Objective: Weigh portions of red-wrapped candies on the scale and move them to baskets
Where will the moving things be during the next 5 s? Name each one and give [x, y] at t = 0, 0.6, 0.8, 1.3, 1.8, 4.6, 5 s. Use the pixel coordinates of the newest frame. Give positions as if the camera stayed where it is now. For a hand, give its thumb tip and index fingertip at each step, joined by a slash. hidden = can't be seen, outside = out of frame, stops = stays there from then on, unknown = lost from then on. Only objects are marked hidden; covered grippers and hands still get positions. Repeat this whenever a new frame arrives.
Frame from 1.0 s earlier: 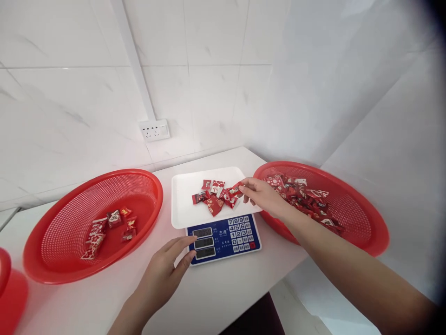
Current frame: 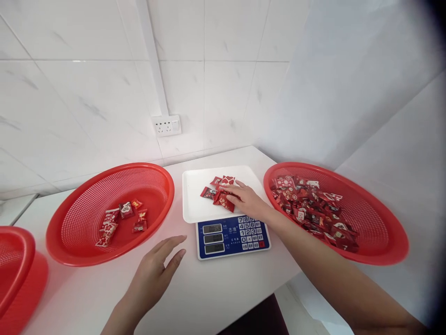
left hand: [182, 251]/[186, 238] [161, 251]/[165, 237] [149, 252]/[153, 238] [138, 272]/[143, 256] [137, 267]/[141, 252] [110, 224]/[110, 207] [214, 198]/[218, 187]
right hand: [228, 194]/[221, 187] [261, 227]/[256, 213] [268, 236]/[261, 220] [271, 258]/[262, 238] [260, 263]/[253, 247] [260, 236]/[251, 226] [241, 200]/[238, 186]

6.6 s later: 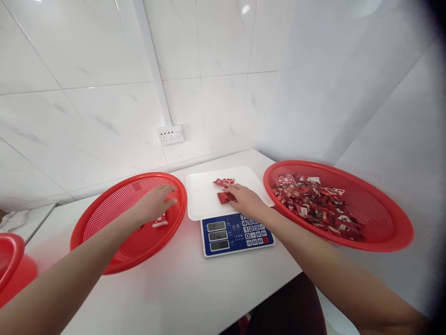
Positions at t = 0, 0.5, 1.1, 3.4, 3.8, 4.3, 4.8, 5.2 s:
red candy with gold emblem: [225, 197] [190, 187] hidden hidden hidden hidden hidden hidden
red and white patterned candies: [224, 182] [225, 184] [214, 183] [164, 212] stops
left hand: [177, 198]/[178, 192] [189, 185]/[190, 181] [214, 185]/[216, 177] unknown
right hand: [231, 200]/[224, 196] [230, 185]/[227, 184] [219, 185]/[214, 182] [303, 226]/[286, 206] [306, 204]/[294, 197] [296, 222]/[286, 196] [328, 191]/[317, 179] [271, 174]/[271, 162]

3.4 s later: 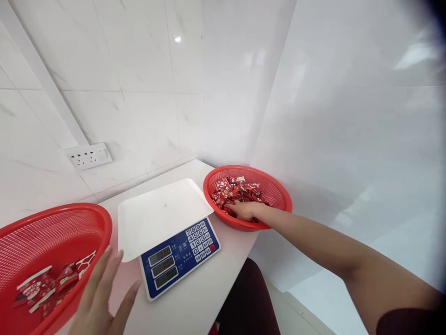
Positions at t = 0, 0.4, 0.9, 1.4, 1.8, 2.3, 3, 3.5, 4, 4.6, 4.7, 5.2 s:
red candy with round logo: hidden hidden hidden hidden [207, 188] [152, 215] [162, 202] [183, 204] stops
dark red candy with round logo: hidden hidden hidden hidden hidden [137, 224] [129, 227] [124, 226] [146, 216] [173, 203] stops
red candy with white label: hidden hidden hidden hidden hidden hidden [136, 233] [131, 234] [146, 237] [153, 235] [166, 227] [169, 218]
red candy with cartoon print: hidden hidden hidden hidden hidden hidden hidden [131, 236] [142, 241] [144, 241] [149, 235] [133, 231]
right hand: [238, 224]/[225, 210] [237, 205]/[229, 200] [233, 222]/[224, 200] [246, 190]/[239, 182] [200, 188]/[200, 176] [139, 227]/[136, 209] [153, 191]/[155, 186] [167, 191]/[169, 187] [144, 213]/[142, 213] [158, 236]/[153, 225] [168, 230]/[163, 223] [175, 221]/[171, 212]

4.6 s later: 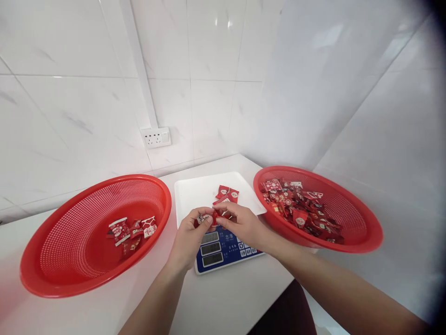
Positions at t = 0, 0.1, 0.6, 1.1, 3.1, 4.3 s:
red candy with white label: [215, 216] [225, 212] [223, 205] stops
red candy with cartoon print: [203, 219] [207, 215] [195, 207] [213, 228] [226, 213] [226, 213]
left hand: [213, 215]/[212, 210] [206, 211]/[207, 204] [197, 206]/[192, 197] [217, 226]/[214, 207] [221, 227]/[220, 219] [220, 227]/[220, 217]
right hand: [218, 218]/[212, 207] [225, 216]/[219, 207] [228, 209]/[223, 199] [231, 227]/[223, 221] [286, 223]/[271, 211] [272, 212]/[271, 210]

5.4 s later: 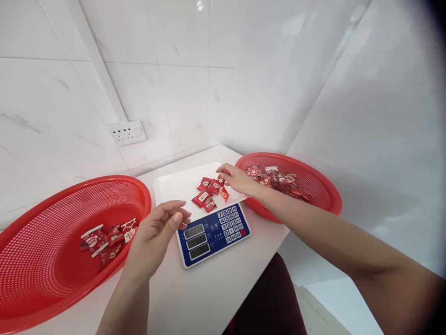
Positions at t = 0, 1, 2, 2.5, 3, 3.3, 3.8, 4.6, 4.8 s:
small red candy: [220, 181] [206, 190] stops
red patterned candy: hidden hidden hidden hidden hidden [281, 182] [240, 278] [183, 188] [188, 189]
left hand: [180, 211]/[184, 204] [181, 214]/[185, 205] [159, 206]/[160, 197] [160, 206]/[161, 199] [162, 207]/[164, 201] [161, 206]/[163, 202] [244, 278]/[243, 258] [196, 187]/[192, 181] [203, 188]/[196, 180]
right hand: [221, 174]/[216, 174] [207, 206]/[200, 195] [270, 199]/[264, 198] [266, 190]/[264, 190] unknown

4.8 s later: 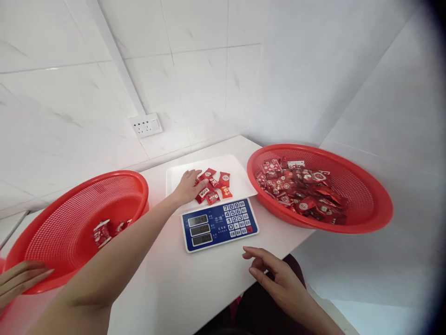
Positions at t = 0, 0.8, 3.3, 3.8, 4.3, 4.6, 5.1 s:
red candy with pale gold print: hidden hidden hidden [296, 180] [260, 171] [212, 177] [212, 177]
left hand: [209, 179]/[204, 171] [218, 191]/[217, 178] unknown
right hand: [251, 267]/[240, 250] [250, 271]/[240, 256] [301, 184]/[284, 177] [294, 191]/[285, 186] [261, 173]/[254, 166] [226, 170]/[223, 156] [257, 232]/[253, 226]

